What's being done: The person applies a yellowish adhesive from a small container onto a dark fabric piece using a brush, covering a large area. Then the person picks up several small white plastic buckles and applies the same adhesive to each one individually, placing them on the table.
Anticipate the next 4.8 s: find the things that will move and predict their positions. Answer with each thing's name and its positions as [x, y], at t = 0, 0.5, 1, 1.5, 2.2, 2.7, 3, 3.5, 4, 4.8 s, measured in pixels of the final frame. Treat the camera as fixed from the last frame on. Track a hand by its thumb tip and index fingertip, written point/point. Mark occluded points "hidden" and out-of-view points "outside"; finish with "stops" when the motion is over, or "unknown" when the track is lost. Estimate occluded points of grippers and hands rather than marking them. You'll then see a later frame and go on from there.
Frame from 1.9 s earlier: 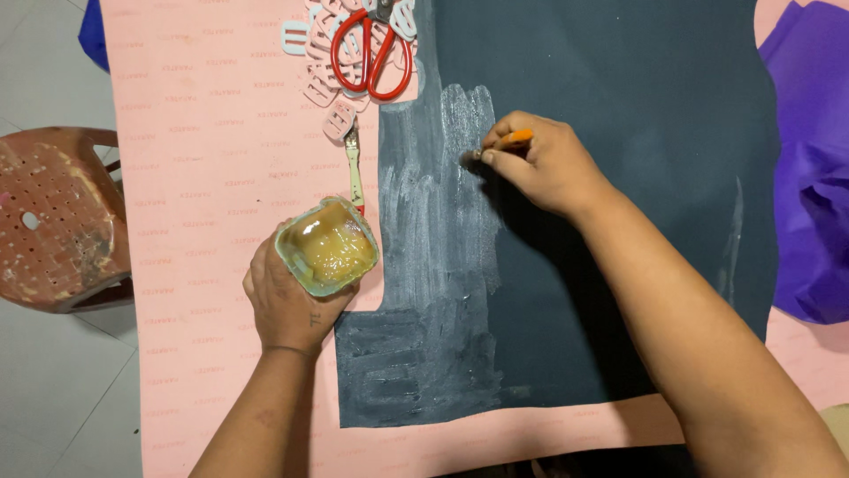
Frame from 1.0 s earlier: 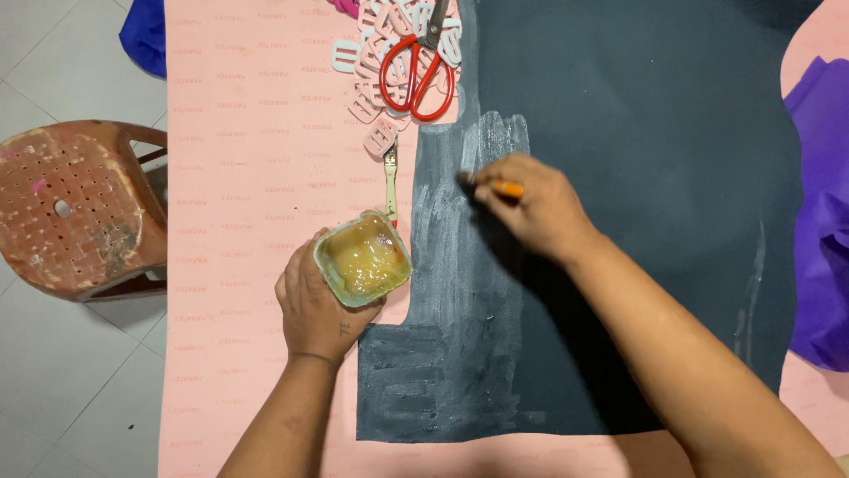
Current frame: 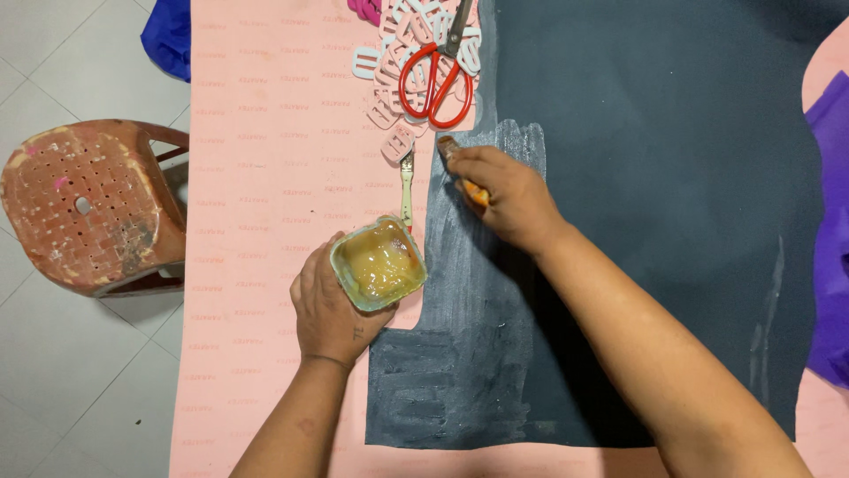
small square adhesive container: [378, 264] [376, 262] [369, 254] [458, 351] [433, 316] [400, 314] [383, 308] [384, 310] [387, 313] [388, 320]
orange-handled brush: [463, 173] [537, 257] [591, 305] [507, 363] [590, 327] [572, 409] [570, 315] [574, 454] [509, 472] [432, 468]
left hand: [400, 296]/[337, 236] [400, 294]/[340, 237] [398, 287]/[340, 229] [455, 382]/[426, 316] [450, 353]/[394, 293] [424, 350]/[366, 297] [412, 343]/[350, 291] [411, 346]/[356, 293] [410, 352]/[357, 296] [411, 358]/[359, 302]
right hand: [457, 189]/[452, 168] [521, 270]/[521, 259] [581, 312]/[581, 292] [500, 375]/[500, 354] [586, 329]/[587, 315] [567, 404]/[571, 398] [566, 325]/[568, 308] [563, 465]/[569, 442] [507, 476]/[512, 463] outside/[433, 470]

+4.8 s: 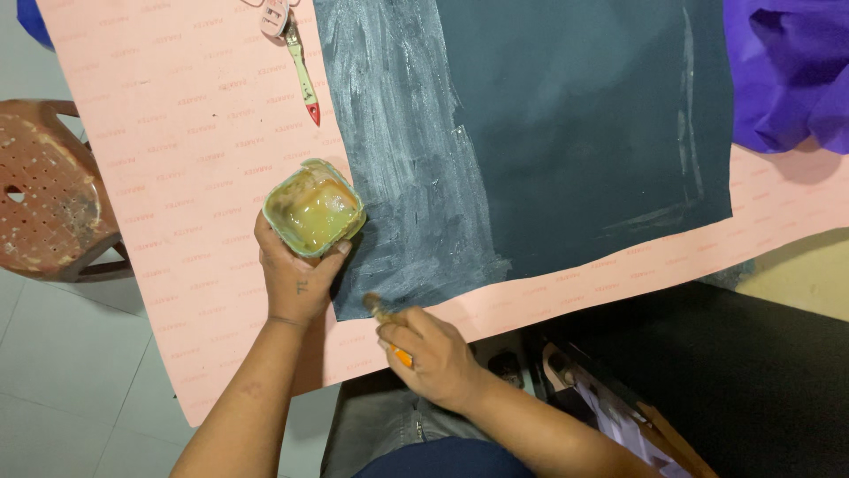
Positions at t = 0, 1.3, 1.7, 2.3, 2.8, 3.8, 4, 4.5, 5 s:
small square adhesive container: [314, 210] [346, 223] [425, 246] [375, 206] [383, 209] [398, 218] [394, 216] [394, 210] [421, 193]
orange-handled brush: [389, 331] [492, 254] [457, 251] [509, 170] [541, 269] [497, 134] [511, 208] [484, 140] [453, 192]
left hand: [350, 242]/[279, 198] [369, 256]/[298, 201] [427, 285]/[383, 214] [410, 244]/[332, 193] [417, 245]/[344, 193] [427, 255]/[359, 199] [424, 251]/[358, 196] [425, 242]/[348, 192] [440, 230]/[373, 167]
right hand: [388, 341]/[389, 331] [481, 269]/[479, 249] [452, 265]/[449, 243] [507, 183]/[508, 165] [537, 288]/[534, 271] [490, 147]/[494, 131] [507, 221]/[499, 199] [482, 155]/[478, 141] [447, 204]/[442, 184]

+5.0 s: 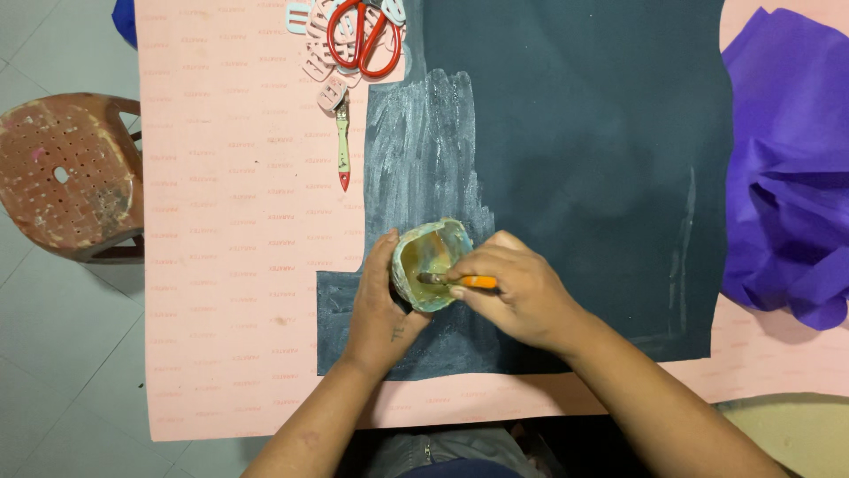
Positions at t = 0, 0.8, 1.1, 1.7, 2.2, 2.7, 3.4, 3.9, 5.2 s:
small square adhesive container: [430, 266] [320, 184] [309, 184] [319, 186] [317, 187] [312, 192] [314, 194] [312, 193] [314, 176]
orange-handled brush: [458, 280] [509, 146] [512, 175] [358, 188] [427, 229] [513, 74] [498, 149] [428, 129] [491, 155]
left hand: [439, 302]/[392, 234] [360, 217]/[272, 179] [354, 212]/[265, 179] [358, 221]/[274, 170] [356, 220]/[277, 172] [353, 221]/[283, 184] [352, 228]/[283, 183] [347, 226]/[282, 192] [312, 224]/[278, 179]
right hand: [450, 290]/[450, 271] [504, 158]/[507, 147] [507, 192]/[506, 180] [359, 206]/[353, 187] [422, 227]/[427, 210] [505, 81]/[510, 71] [494, 156]/[496, 148] [420, 143]/[421, 126] [479, 154]/[482, 125]

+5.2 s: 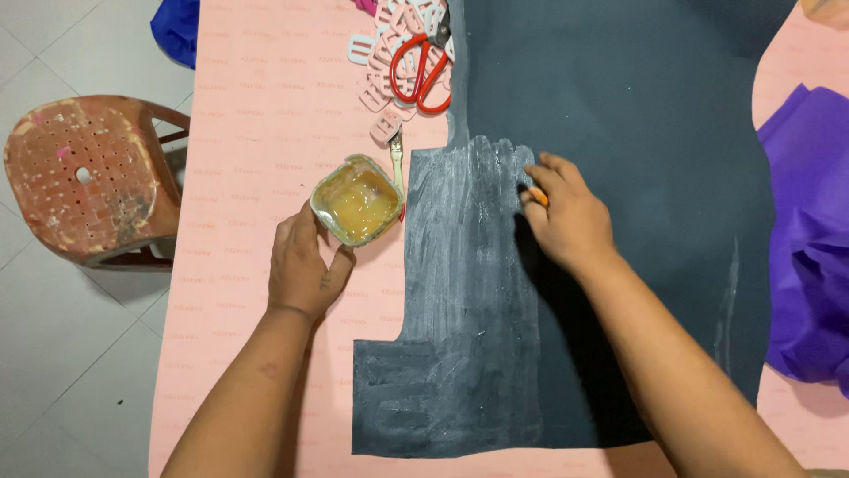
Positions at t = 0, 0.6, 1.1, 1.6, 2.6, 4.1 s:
small square adhesive container: [357, 200] [361, 219] [356, 237] [351, 242] [360, 231] [377, 224]
orange-handled brush: [537, 195] [600, 111] outside outside [499, 83] [416, 243]
dark fabric sheet: [589, 239] [589, 239] [589, 215] [618, 206] [576, 298] [576, 298]
red-handled scissors: [427, 60] [427, 60] [427, 60] [427, 60] [474, 57] [534, 114]
left hand: [349, 249]/[321, 200] [351, 260]/[324, 210] [355, 271]/[317, 217] [353, 272]/[316, 223] [358, 265]/[323, 215] [368, 272]/[330, 216]
right hand: [526, 194]/[530, 166] [575, 102]/[599, 77] [630, 6]/outside [688, 0]/outside [476, 100]/[496, 116] [373, 267]/[425, 193]

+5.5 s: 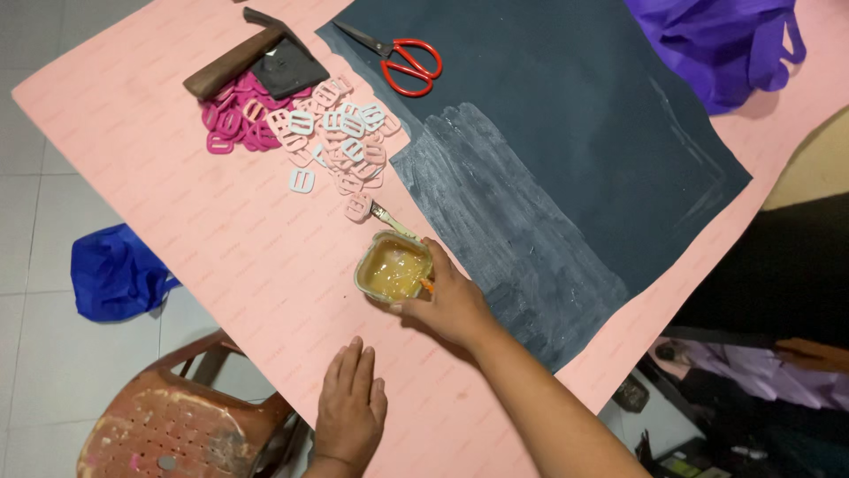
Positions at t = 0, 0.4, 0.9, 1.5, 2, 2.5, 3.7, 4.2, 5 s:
small square adhesive container: [394, 268] [406, 286] [408, 294] [409, 305] [417, 309] [347, 298] [413, 378] stops
orange-handled brush: [428, 285] [434, 321] [431, 334] [428, 347] [433, 353] [408, 332] [448, 393] [419, 441] [415, 428]
white plastic buckle: hidden hidden hidden hidden hidden hidden [375, 312] [387, 355] [386, 365]
left hand: [381, 381]/[368, 347] [315, 300]/[310, 284] [304, 241]/[297, 235] [300, 262]/[292, 251] [321, 289]/[320, 269] [347, 326]/[344, 235] [376, 313]/[390, 299] [380, 351]/[396, 342] [386, 366]/[401, 360]
right hand: [397, 311]/[429, 238] [394, 330]/[455, 275] [388, 334]/[457, 291] [383, 346]/[454, 297] [386, 337]/[470, 314] [371, 312]/[426, 299] [431, 388]/[447, 379] [403, 430]/[418, 420] [401, 419]/[414, 410]

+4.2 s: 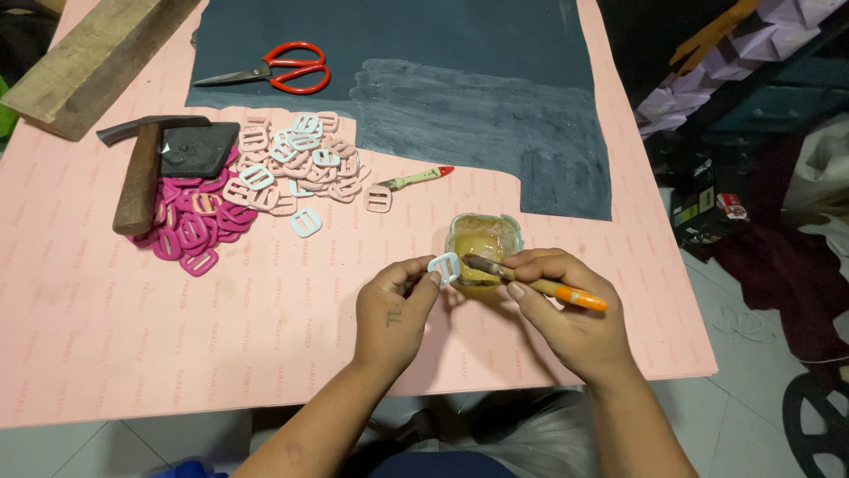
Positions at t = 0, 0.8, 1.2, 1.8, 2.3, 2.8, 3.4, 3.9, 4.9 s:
small square adhesive container: [483, 248] [483, 248] [483, 248] [483, 248] [483, 248] [483, 248] [408, 283] [406, 287] [400, 290]
orange-handled brush: [536, 281] [522, 281] [523, 302] [524, 298] [577, 255] [502, 249] [485, 232] [468, 230] [463, 215]
white plastic buckle: [444, 268] [453, 272] [455, 263] [450, 256] [372, 259] [320, 272] [320, 272] [320, 272] hidden
pale pink and white plastic buckle: [378, 198] [378, 198] [378, 198] [378, 198] [378, 198] [378, 198] [378, 198] [378, 198] [351, 238]
left hand: [435, 277]/[438, 264] [453, 278]/[457, 267] [441, 268]/[448, 260] [434, 261]/[445, 255] [364, 264]/[365, 260] [301, 281]/[298, 270] [302, 286]/[290, 265] [296, 287]/[284, 268] [341, 247]/[346, 237]
right hand: [517, 290]/[519, 271] [506, 289]/[508, 272] [506, 309]/[505, 295] [507, 298]/[513, 283] [573, 250]/[569, 246] [514, 236]/[502, 238] [498, 216]/[484, 220] [482, 214]/[468, 219] [476, 203]/[462, 206]

